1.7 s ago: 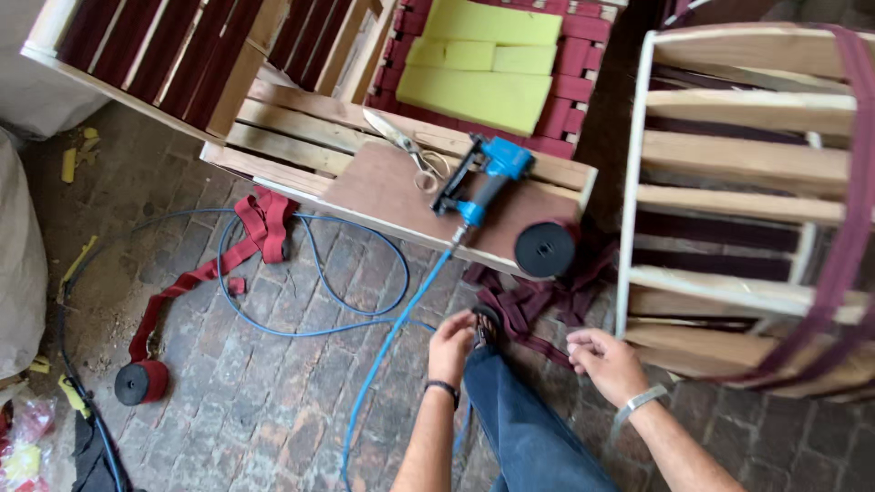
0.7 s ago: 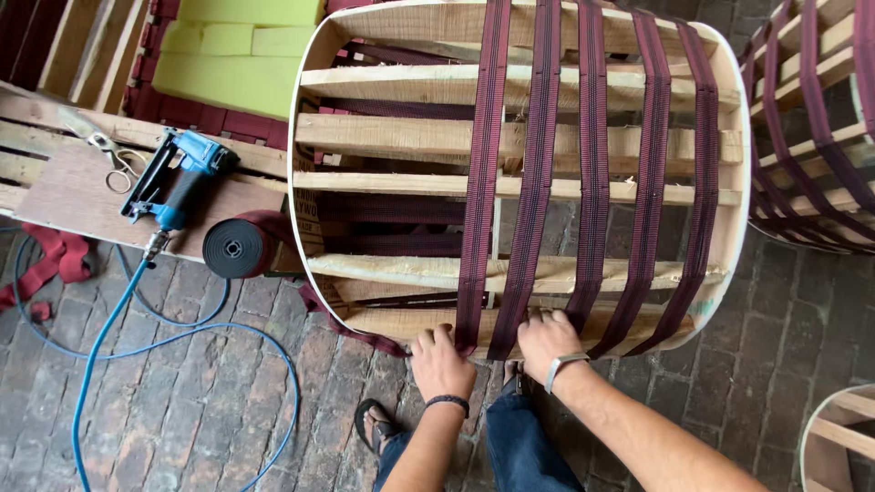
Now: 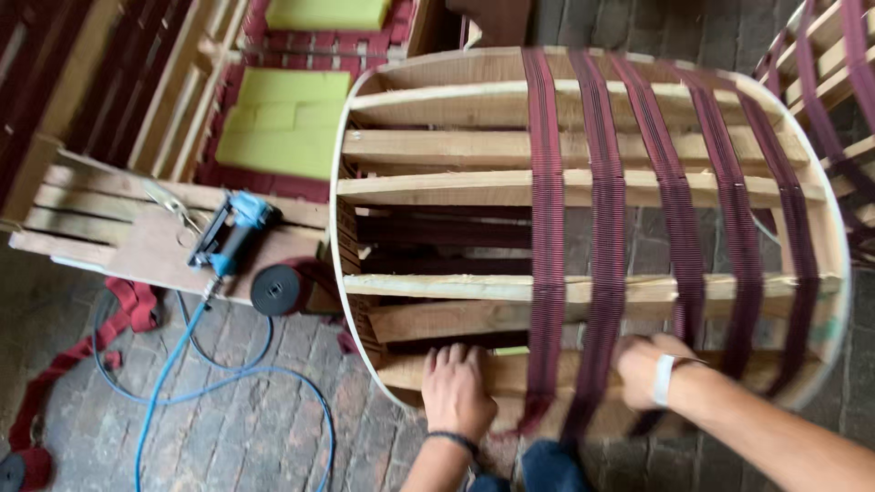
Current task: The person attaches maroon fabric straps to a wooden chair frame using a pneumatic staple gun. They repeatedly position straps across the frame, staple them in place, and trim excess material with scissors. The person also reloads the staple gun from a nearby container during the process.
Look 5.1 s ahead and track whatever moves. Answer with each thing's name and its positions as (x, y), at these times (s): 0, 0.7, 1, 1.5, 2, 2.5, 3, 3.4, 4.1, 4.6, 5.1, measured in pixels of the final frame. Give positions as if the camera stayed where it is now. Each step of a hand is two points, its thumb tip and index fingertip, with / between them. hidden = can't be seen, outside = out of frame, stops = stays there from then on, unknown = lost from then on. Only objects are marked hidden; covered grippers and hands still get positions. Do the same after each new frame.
curved wooden chair frame with maroon straps: (588, 239) (651, 272) (627, 243) (651, 223) (628, 189) (622, 160) (612, 172) (623, 180) (635, 147) (657, 145) (657, 145)
long maroon webbing strap: (541, 376) (541, 376) (541, 376) (541, 376) (515, 125) (545, 185) (528, 278) (533, 307) (545, 283) (588, 268) (642, 257)
left hand: (475, 388)/(479, 352) (580, 179)/(541, 123) (575, 130)/(534, 170) (559, 67)/(534, 104) (526, 78)/(537, 90) (570, 145)/(578, 162) (541, 273)/(555, 291) (535, 306)/(543, 337) (559, 281)/(548, 309) (575, 265)/(570, 286) (604, 274)/(614, 271)
right hand: (637, 394)/(640, 379) (700, 238)/(743, 153) (669, 145)/(673, 117) (643, 74)/(645, 72) (596, 21)/outside (581, 241)/(577, 161) (543, 262)/(541, 180) (545, 301)/(552, 216) (563, 275)/(548, 186) (525, 232)/(522, 198) (281, 288)/(286, 290)

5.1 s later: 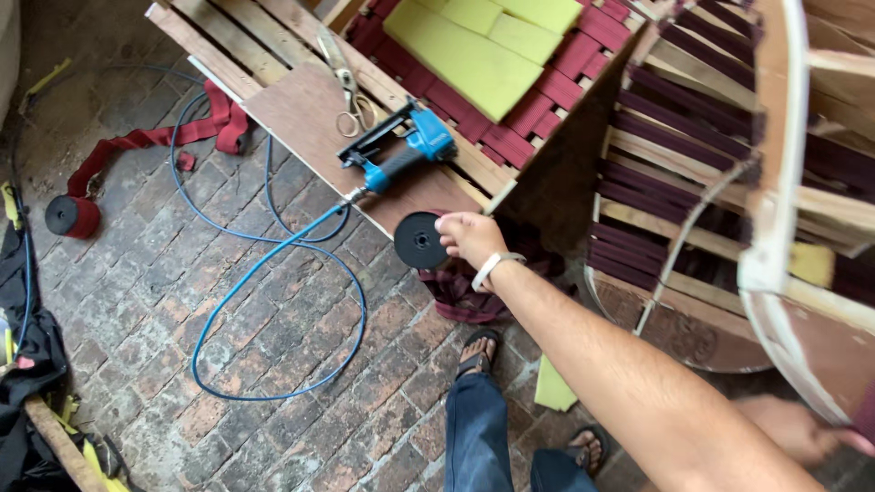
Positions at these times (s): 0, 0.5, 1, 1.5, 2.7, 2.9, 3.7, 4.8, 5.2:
blue pneumatic staple gun: (401, 148) (433, 150) (474, 145) outside outside outside outside outside (872, 439)
long maroon webbing strap: (864, 417) (825, 390) (793, 368) (766, 349) (754, 356) (754, 350) (754, 365) (715, 349) (715, 349)
left hand: (853, 441)/(833, 422) (822, 426)/(791, 418) (773, 396)/(730, 394) (864, 406)/(796, 399) (867, 414)/(810, 421) (871, 414)/(812, 421) outside/(813, 427) outside outside
right hand: (440, 224)/(439, 225) (417, 153)/(442, 171) (492, 142)/(483, 147) outside outside outside outside outside outside/(851, 404)

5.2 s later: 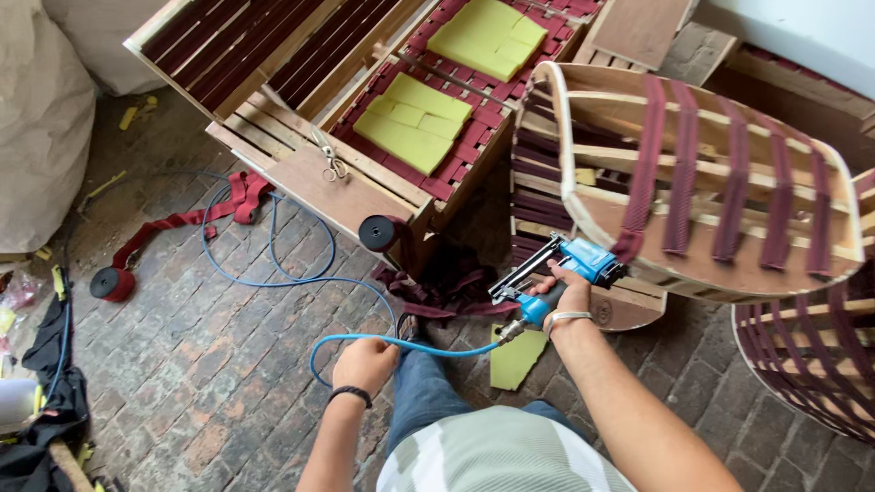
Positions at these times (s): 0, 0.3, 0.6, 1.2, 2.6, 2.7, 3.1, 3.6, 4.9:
blue pneumatic staple gun: (561, 276) (499, 249) (406, 214) (369, 199) (367, 175) stops
large metal scissors: (323, 148) (323, 148) (323, 148) (323, 148) (491, 159) (524, 166) (675, 241) (729, 245) (596, 211)
long maroon webbing strap: (479, 307) (479, 307) (479, 307) (479, 307) (479, 307) (479, 307) (552, 262) (573, 264) (521, 255)
left hand: (392, 352)/(389, 359) (363, 286)/(361, 288) (371, 246)/(370, 214) (348, 211)/(352, 197) (496, 188)/(507, 196) (532, 204)/(542, 211) (623, 248)/(613, 242) (608, 251)/(598, 255) (531, 235)/(534, 239)
right hand: (556, 267)/(551, 262) (488, 240)/(489, 235) (400, 212)/(401, 208) (394, 235)/(395, 242) (495, 205)/(486, 206) (532, 216)/(518, 214) (653, 287)/(662, 301) (740, 288)/(760, 276) (592, 253)/(613, 261)

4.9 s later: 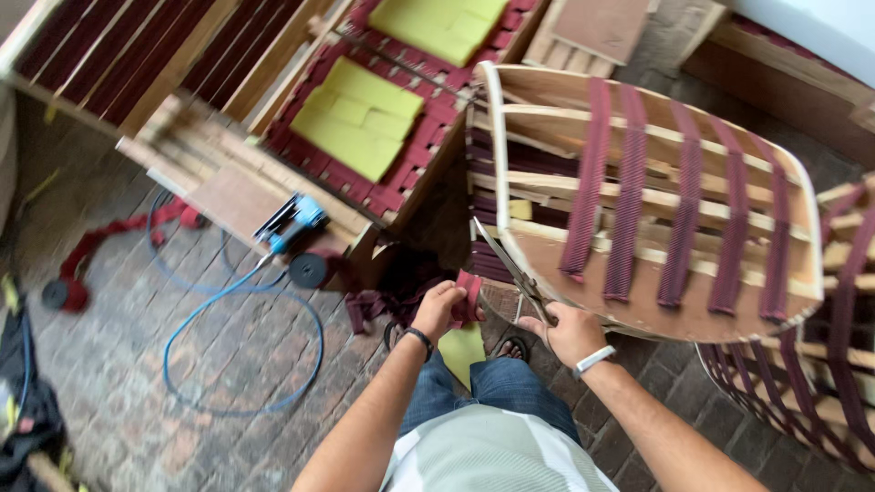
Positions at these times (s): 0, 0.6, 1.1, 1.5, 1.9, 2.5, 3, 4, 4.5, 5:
curved wooden chair frame with maroon straps: (649, 198) (649, 198) (649, 198) (649, 198) (649, 198) (649, 198) (649, 198) (623, 209) (616, 204) (612, 199)
blue pneumatic staple gun: (290, 224) (290, 224) (290, 224) (299, 226) (302, 207) (542, 239) (653, 294) (595, 186) (585, 189) (583, 177)
large metal scissors: (522, 280) (315, 241) (288, 213) (270, 201) stops
long maroon webbing strap: (466, 297) (388, 318) (388, 341) (396, 351) (406, 351) (475, 278) (507, 253) (520, 237) (531, 234) (539, 233)
left hand: (463, 293)/(468, 296) (316, 307)/(320, 303) (286, 309)/(293, 299) (295, 317)/(301, 310) (299, 319)/(304, 313) (435, 247)/(428, 241) (542, 219)/(554, 210) (531, 174)/(537, 173) (530, 185)/(532, 180) (528, 184)/(530, 178)
right hand: (522, 323)/(548, 326) (324, 275)/(335, 282) (292, 244)/(293, 241) (323, 242)/(334, 254) (336, 211)/(340, 217) (563, 240)/(556, 234) (618, 289)/(620, 299) (580, 232)/(581, 242) (578, 234)/(579, 239) (579, 218)/(582, 220)

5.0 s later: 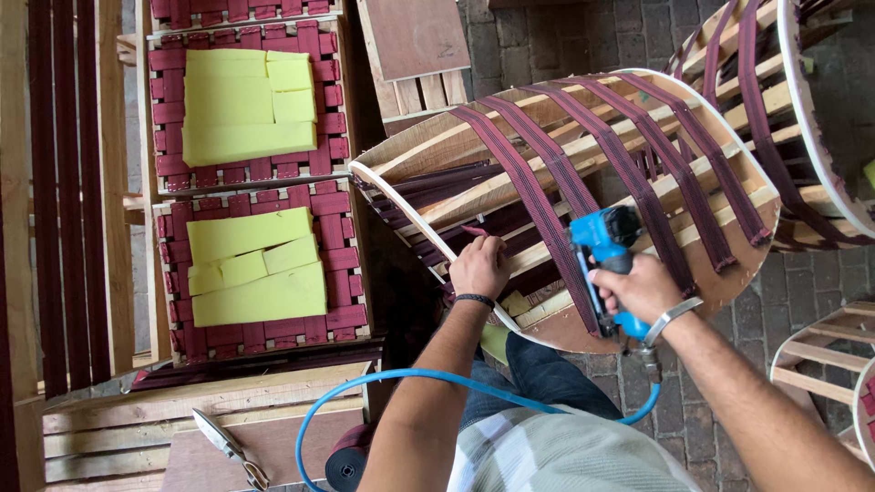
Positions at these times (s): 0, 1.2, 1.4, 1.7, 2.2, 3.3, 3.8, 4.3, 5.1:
curved wooden chair frame with maroon straps: (574, 212) (561, 227) (543, 231) (551, 227) (566, 225) (600, 238) (602, 219) stops
blue pneumatic staple gun: (607, 267) (535, 145) (511, 129) (521, 140) (562, 192) (622, 284) (630, 282) (644, 297) (639, 317)
long maroon webbing strap: (476, 234) (419, 251) (413, 264) (410, 261) (414, 247) (514, 280) (525, 317) (544, 338) (512, 382)
left hand: (501, 256)/(499, 249) (455, 192)/(456, 192) (454, 199)/(451, 204) (455, 200)/(451, 205) (453, 196)/(451, 198) (531, 299)/(540, 292) (530, 338)/(539, 324) (551, 360)/(555, 344) (524, 411)/(530, 397)
right hand: (591, 275)/(591, 271) (521, 157)/(530, 159) (500, 135)/(507, 138) (509, 142)/(516, 145) (547, 197)/(552, 205) (610, 292)/(613, 305) (625, 291)/(627, 302) (637, 302)/(642, 313) (626, 323)/(625, 332)

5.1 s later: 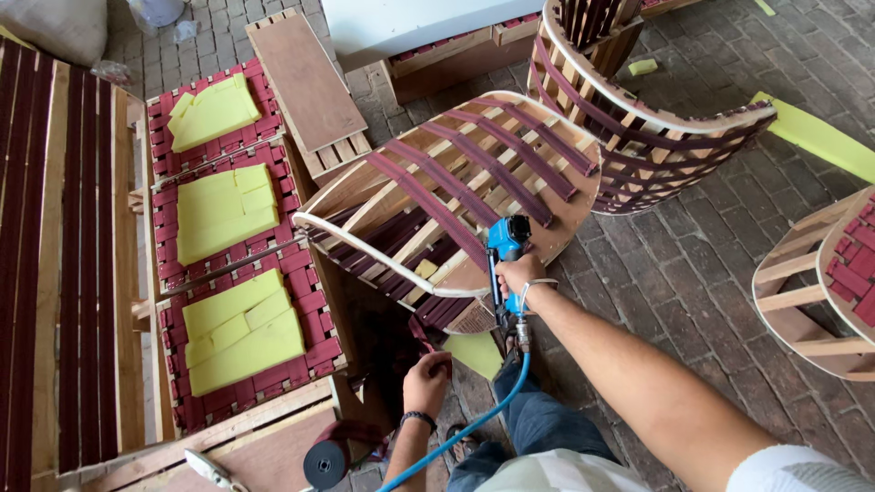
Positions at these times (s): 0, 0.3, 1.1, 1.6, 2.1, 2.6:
blue pneumatic staple gun: (509, 260) (507, 263) (512, 273) (452, 346) (318, 420) (280, 442)
long maroon webbing strap: (425, 344) (406, 365) (428, 422) (383, 480) outside outside
left hand: (441, 367)/(446, 354) (443, 393)/(448, 382) (418, 443)/(415, 427) outside/(377, 487) outside outside
right hand: (497, 267)/(499, 274) (496, 269)/(500, 276) (495, 276)/(501, 279) (435, 344)/(441, 352) (302, 413)/(309, 420) (272, 446)/(287, 443)

